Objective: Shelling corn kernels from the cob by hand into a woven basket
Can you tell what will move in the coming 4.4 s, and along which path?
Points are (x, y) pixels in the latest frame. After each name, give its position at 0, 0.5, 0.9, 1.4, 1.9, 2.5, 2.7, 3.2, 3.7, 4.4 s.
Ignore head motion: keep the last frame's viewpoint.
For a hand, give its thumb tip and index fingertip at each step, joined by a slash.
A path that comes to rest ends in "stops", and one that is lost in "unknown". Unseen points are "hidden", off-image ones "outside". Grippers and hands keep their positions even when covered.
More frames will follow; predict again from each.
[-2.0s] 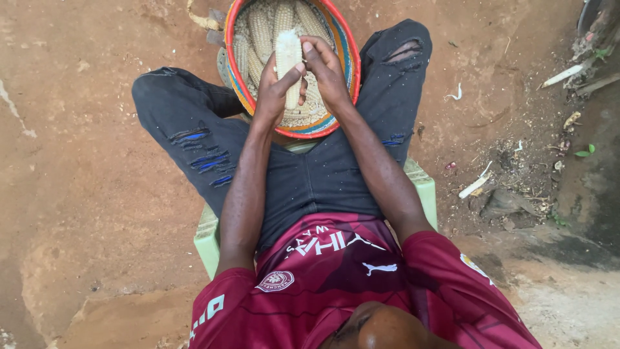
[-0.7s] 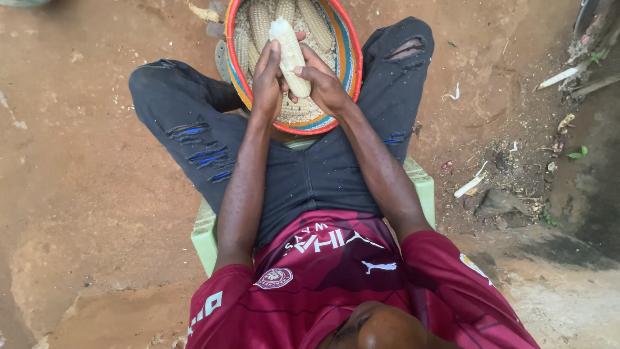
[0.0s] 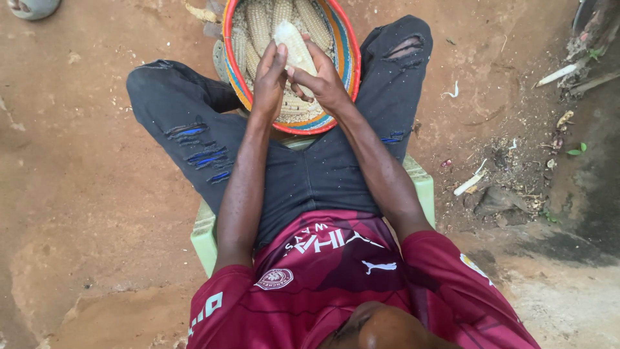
pale white corn cob: (296, 57) (295, 59) (293, 59) (299, 60) (295, 60) (290, 60) (292, 60) (287, 59) (286, 58) (282, 57)
left hand: (285, 48)/(296, 36) (282, 47)/(295, 33) (280, 48)/(288, 35) (290, 48)/(302, 32) (282, 45)/(294, 32) (275, 42)/(291, 33) (276, 43)/(292, 34) (274, 44)/(279, 37) (275, 45)/(273, 37) (266, 42)/(275, 39)

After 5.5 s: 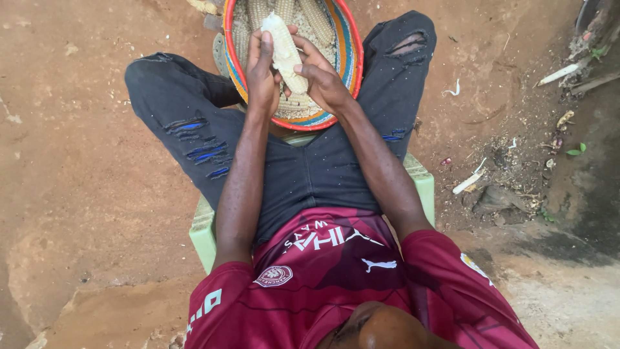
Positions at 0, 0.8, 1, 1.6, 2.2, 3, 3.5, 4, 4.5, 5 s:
pale white corn cob: (285, 53) (289, 52) (290, 55) (286, 54) (277, 56) (279, 61) (272, 58) (280, 61) stops
left hand: (268, 35)/(279, 33) (272, 37)/(281, 30) (274, 37)/(283, 33) (268, 36)/(277, 36) (276, 39)/(278, 31) (280, 43)/(279, 32) (269, 37)/(274, 32) (284, 43)/(288, 37) (271, 39)/(289, 36) (278, 42)/(286, 33)
right hand: (293, 67)/(282, 35) (289, 65)/(285, 38) (290, 63)/(284, 39) (295, 66)/(281, 38) (286, 73)/(278, 47) (287, 70)/(284, 64) (289, 70)/(274, 50) (285, 75)/(276, 68) (285, 81)/(269, 64) (286, 63)/(274, 62)

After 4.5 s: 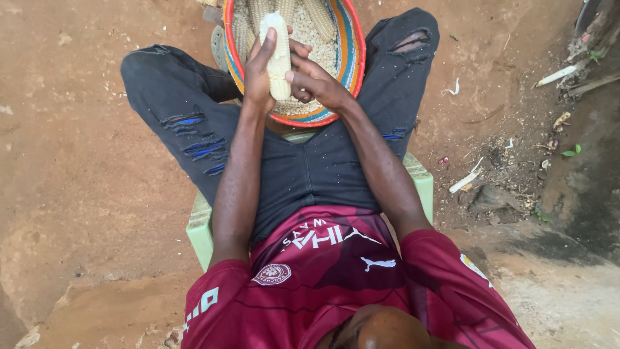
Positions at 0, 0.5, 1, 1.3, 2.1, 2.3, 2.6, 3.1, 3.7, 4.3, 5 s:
pale white corn cob: (277, 55) (280, 56) (279, 53) (278, 53) (280, 54) (277, 54) (281, 55) (285, 54) (286, 57) (266, 59) (289, 43)
left hand: (273, 33)/(290, 30) (279, 36)/(287, 27) (261, 33)/(283, 24) (270, 33)/(275, 24) (265, 34)/(269, 17) (262, 33)/(275, 25) (271, 34)/(278, 23) (274, 35)/(286, 23) (274, 37)/(285, 14) (233, 32)/(258, 15) (273, 32)/(293, 24)
right hand: (286, 76)/(269, 59) (287, 57)/(275, 56) (284, 62)/(278, 68) (280, 68)/(270, 61) (287, 65)/(276, 63) (286, 63)/(272, 54) (284, 64)/(272, 56) (298, 50)/(290, 68) (283, 59)/(277, 33) (282, 75)/(269, 69) (294, 57)/(287, 34)

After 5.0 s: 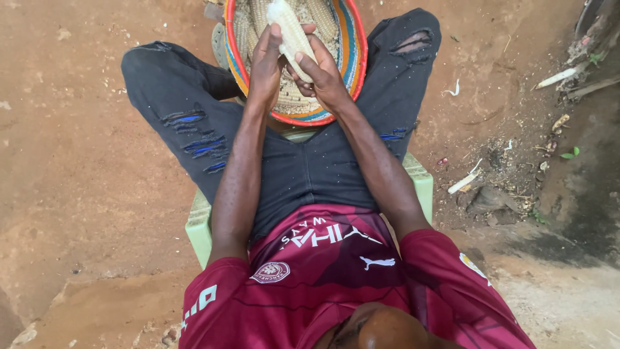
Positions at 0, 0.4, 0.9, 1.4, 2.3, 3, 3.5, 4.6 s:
pale white corn cob: (292, 41) (290, 41) (290, 41) (264, 39) (271, 27) (268, 32) (271, 25) (265, 29)
colorful woven basket: (295, 47) (295, 47) (295, 47) (291, 47) (283, 36) (284, 41) stops
left hand: (276, 29)/(296, 22) (273, 29)/(292, 19) (274, 31)/(291, 20) (250, 26)/(263, 18) (291, 33)/(277, 21) (286, 49)/(272, 18) (277, 43)/(271, 11) (283, 32)/(277, 25)
right hand: (297, 55)/(289, 32) (293, 63)/(285, 38) (294, 61)/(285, 35) (341, 15)/(346, 12) (321, 21)/(327, 17) (318, 32)/(328, 36) (316, 33)/(327, 30) (318, 24)/(334, 5)

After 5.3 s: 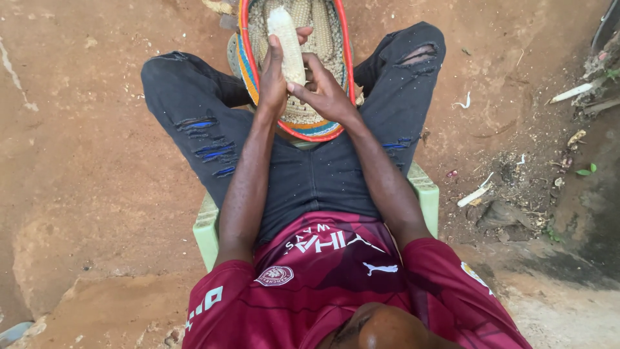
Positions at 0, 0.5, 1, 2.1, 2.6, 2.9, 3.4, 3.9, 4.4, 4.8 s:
pale white corn cob: (288, 47) (301, 53) (303, 53) stops
left hand: (273, 40)/(306, 32) (286, 44)/(321, 47) (290, 44)/(320, 46) (292, 48)/(309, 41) (292, 47)/(314, 41) (292, 45)/(315, 42) (295, 42)/(307, 38) (291, 42)/(303, 34) (294, 43)/(300, 25) (295, 43)/(300, 27)
right hand: (289, 85)/(289, 63) (296, 80)/(296, 41) (302, 72)/(295, 45) (308, 76)/(300, 45) (308, 77)/(297, 47) (306, 78)/(300, 42) (305, 77)/(296, 53) (306, 77)/(295, 51) (297, 80)/(295, 58) (301, 80)/(300, 59)

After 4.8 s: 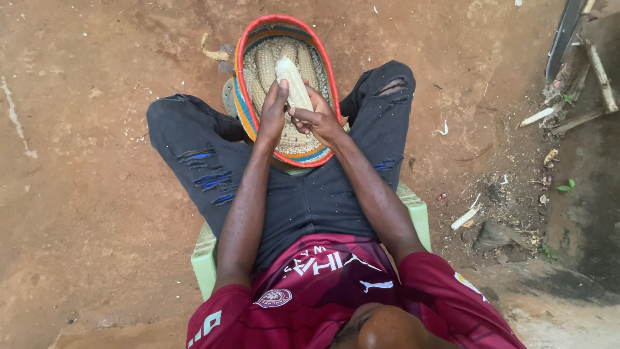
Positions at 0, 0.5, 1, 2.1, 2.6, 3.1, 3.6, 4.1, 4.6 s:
pale white corn cob: (294, 88) (282, 84) (288, 80) (274, 73) (276, 71) (283, 74) (277, 72) (277, 74) (274, 69)
right hand: (291, 112)/(289, 94) (288, 109)/(280, 91) (297, 93)/(286, 87) (304, 89)/(299, 94) stops

